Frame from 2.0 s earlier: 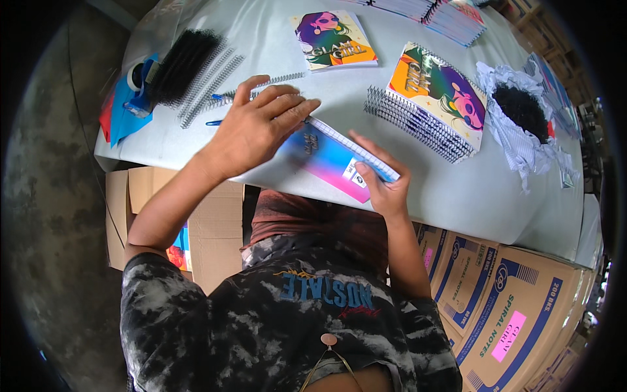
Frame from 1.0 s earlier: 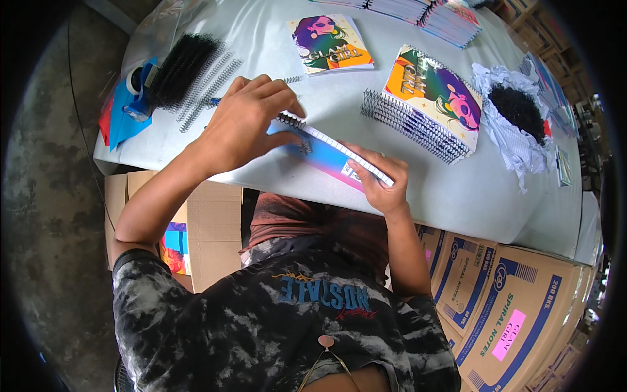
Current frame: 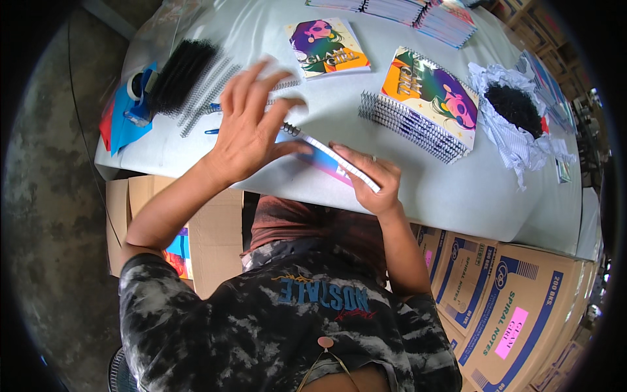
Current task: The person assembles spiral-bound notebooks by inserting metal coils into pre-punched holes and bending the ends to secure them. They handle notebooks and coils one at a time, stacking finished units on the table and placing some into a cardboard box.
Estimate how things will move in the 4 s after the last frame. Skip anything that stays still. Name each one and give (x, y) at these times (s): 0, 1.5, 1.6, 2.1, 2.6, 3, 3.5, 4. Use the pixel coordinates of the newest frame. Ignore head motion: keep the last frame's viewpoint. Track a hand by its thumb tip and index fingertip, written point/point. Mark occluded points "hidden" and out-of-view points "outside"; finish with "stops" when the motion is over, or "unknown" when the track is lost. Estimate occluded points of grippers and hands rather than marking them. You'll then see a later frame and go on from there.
Glam Girl notebook: (328, 159) (302, 156) (300, 149) (294, 144) (337, 169) (339, 162) (343, 161) (461, 55)
black spiral coil: (245, 114) (266, 122) (278, 130) (285, 130) (382, 146) (384, 142) (393, 149) (442, 97)
left hand: (305, 151)/(294, 94) (330, 223)/(332, 159) (329, 239)/(336, 179) (346, 223)/(331, 152) (309, 122)/(318, 117) (322, 117)/(334, 103) (327, 121)/(329, 114) (406, 54)/(394, 39)
right hand: (345, 166)/(337, 147) (316, 181)/(343, 133) (317, 178)/(347, 131) (313, 177)/(337, 124) (333, 132)/(335, 116) (339, 120)/(343, 113) (342, 133)/(349, 120) (495, 124)/(501, 116)

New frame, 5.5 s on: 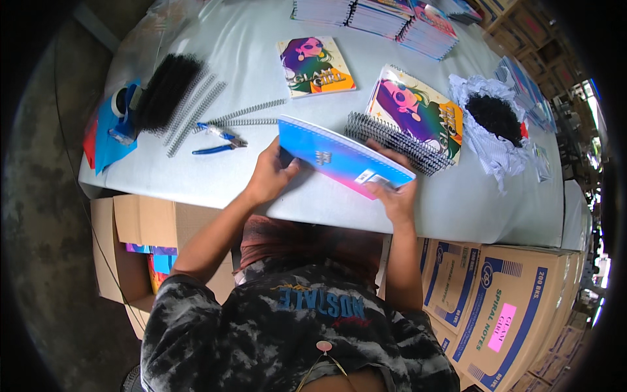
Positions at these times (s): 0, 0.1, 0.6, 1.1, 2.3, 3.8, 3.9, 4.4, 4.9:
Glam Girl notebook: (340, 157) (339, 158) (340, 156) (336, 151) (326, 157) (299, 192) (305, 188) (299, 193) (309, 183)
black spiral coil: (250, 122) (246, 122) (246, 128) (246, 130) (216, 116) (216, 140) (244, 141) (247, 154) (260, 147)
black spiral coil: (248, 110) (248, 110) (264, 109) hidden (294, 98) stops
left hand: (297, 165)/(301, 145) (273, 141)/(281, 124) (270, 118)/(267, 121) (274, 106)/(270, 118) (271, 117)/(273, 110) (291, 205)/(260, 142) (290, 205)/(258, 143) (300, 215)/(264, 137) (315, 195)/(295, 141)
right hand: (364, 176)/(370, 158) (370, 176)/(376, 158) (371, 171)/(375, 155) (367, 169)/(369, 152) (359, 172)/(357, 154) (331, 200)/(323, 187) (332, 197)/(325, 183) (323, 202)/(317, 186) (324, 193)/(325, 172)

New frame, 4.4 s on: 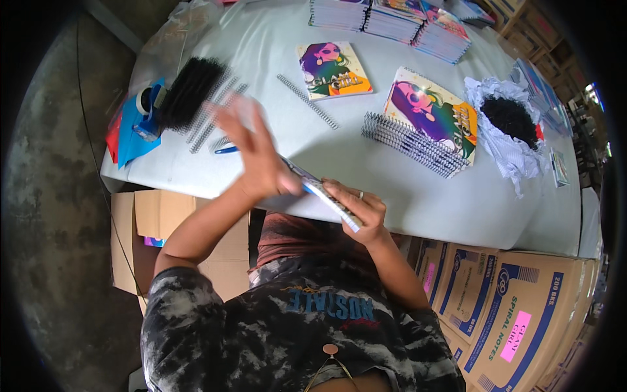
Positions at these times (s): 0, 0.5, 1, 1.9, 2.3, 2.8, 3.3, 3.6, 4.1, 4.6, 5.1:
Glam Girl notebook: (313, 189) (324, 180) (320, 179) (316, 165) (327, 187) (343, 189) (440, 106) (434, 104) stops
Glam Girl notebook: (334, 70) (334, 70) (334, 70) (334, 70) (334, 70) (334, 70) (334, 70) (334, 70) (336, 68) (333, 127) (367, 186)
black spiral coil: (263, 147) (275, 141) (279, 143) (312, 147) (355, 121) (376, 163) (467, 69) (443, 81) stops
left hand: (314, 210)/(279, 133) (328, 190)/(309, 138) (325, 236)/(323, 173) (347, 234)/(330, 174) (270, 149)/(261, 102) (322, 141)/(329, 134) (401, 74)/(385, 55) (391, 91)/(382, 98) (317, 96)/(319, 83) (313, 127)/(308, 87) (313, 175)/(321, 167)
right hand: (337, 199)/(330, 182) (337, 190)/(338, 169) (340, 189)/(333, 166) (319, 197)/(323, 157) (293, 181)/(307, 107) (334, 153)/(338, 143) (512, 145)/(522, 134) (467, 142)/(468, 136) (462, 148)/(472, 153) (353, 133)/(348, 110) (393, 195)/(394, 182)

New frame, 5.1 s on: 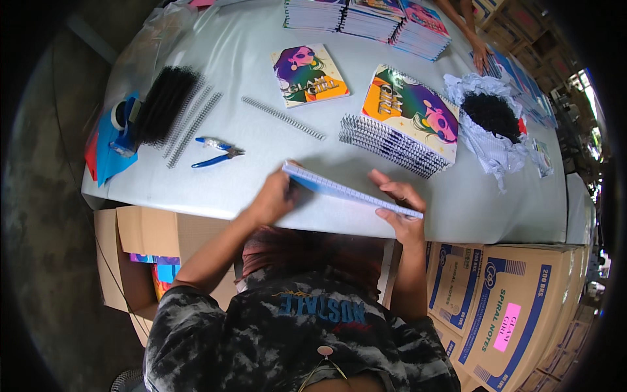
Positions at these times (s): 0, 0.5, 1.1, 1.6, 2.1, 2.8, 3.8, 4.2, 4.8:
Glam Girl notebook: (348, 195) (360, 166) (357, 168) (353, 177) (320, 192) (305, 195) (306, 186) (293, 181) (285, 152)
black spiral coil: (283, 118) (258, 117) (260, 120) (258, 118) (255, 137) (231, 151) (263, 144) (257, 149) (273, 140)
left hand: (293, 184)/(301, 175) (294, 97)/(292, 106) (301, 120)/(300, 115) (298, 142)/(301, 107) (290, 208)/(263, 151) (283, 196)/(241, 136) (310, 237)/(306, 184) (310, 238)/(312, 190) (321, 239)/(296, 176)
right hand: (375, 202)/(376, 189) (386, 180)/(388, 163) (385, 185)/(383, 170) (378, 192)/(374, 175) (346, 203)/(341, 187) (331, 203)/(327, 186) (315, 202)/(317, 176) (310, 203)/(309, 175) (300, 200)/(308, 154)

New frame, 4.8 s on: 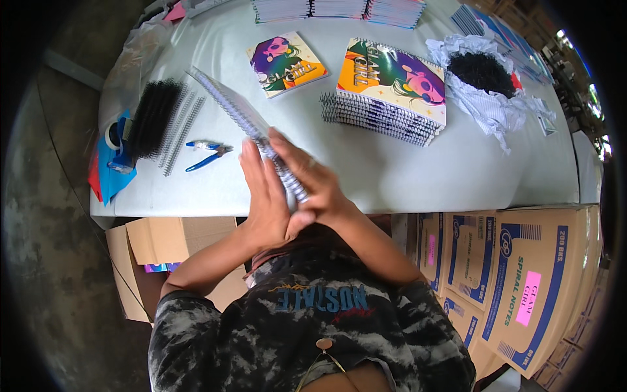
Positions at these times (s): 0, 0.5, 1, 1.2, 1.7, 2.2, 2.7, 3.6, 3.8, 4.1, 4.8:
Glam Girl notebook: (257, 137) (276, 185) (343, 47) (404, 58) (394, 78) stops
Glam Girl notebook: (286, 64) (286, 64) (286, 64) (286, 64) (291, 56) (270, 115) (306, 145) (304, 140) stops
black spiral coil: (250, 129) (315, 149) (358, 114) (391, 90) (381, 102) stops
black spiral coil: (183, 135) (183, 135) (183, 135) (183, 135) (183, 135) (183, 135) (183, 135) (178, 137) (182, 138) (166, 126) (191, 139)
left hand: (311, 221)/(273, 159) (254, 143)/(259, 133) (265, 57)/(226, 33) (340, 53)/(324, 46) (292, 78)/(291, 65) (262, 144)/(268, 138) (273, 153)/(269, 131) (196, 121)/(185, 118) (193, 126)/(186, 126) (190, 112)/(184, 109) (230, 110)/(231, 115)
right hand: (282, 183)/(281, 136) (268, 150)/(277, 138) (436, 76)/(456, 61) (442, 106)/(460, 102) (438, 130)/(466, 123) (302, 168)/(296, 129) (336, 161)/(339, 146) (342, 145)/(340, 126) (341, 147)/(339, 127) (342, 141)/(339, 122) (344, 143)/(339, 128)

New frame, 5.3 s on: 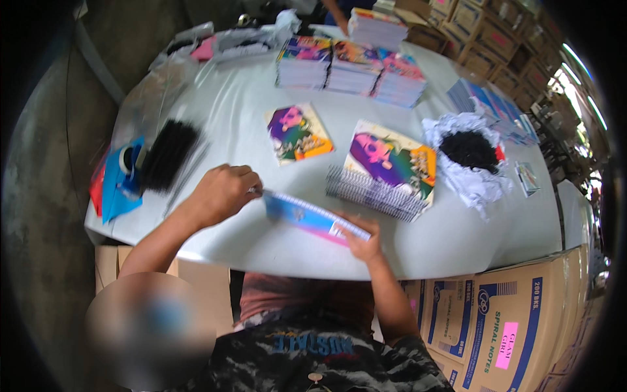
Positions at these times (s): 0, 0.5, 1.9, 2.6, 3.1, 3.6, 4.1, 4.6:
Glam Girl notebook: (312, 218) (305, 226) (287, 242) (294, 243) (283, 238) (284, 223) (305, 213) (307, 249)
black spiral coil: (216, 191) (214, 193) (233, 205) (248, 218) (251, 214) (269, 207) (314, 208) (347, 230)
left hand: (256, 198)/(256, 183) (258, 204)/(257, 174) (277, 267)/(246, 213) (302, 239)/(274, 192) (293, 280)/(291, 232) (314, 298)/(314, 244) (307, 264)/(291, 214) (298, 213)/(303, 205)
right hand: (338, 227)/(335, 212) (332, 235)/(326, 219) (310, 253)/(305, 236) (310, 247)/(304, 229) (301, 249)/(294, 229) (297, 250)/(297, 223) (282, 282)/(301, 204) (308, 222)/(318, 214)

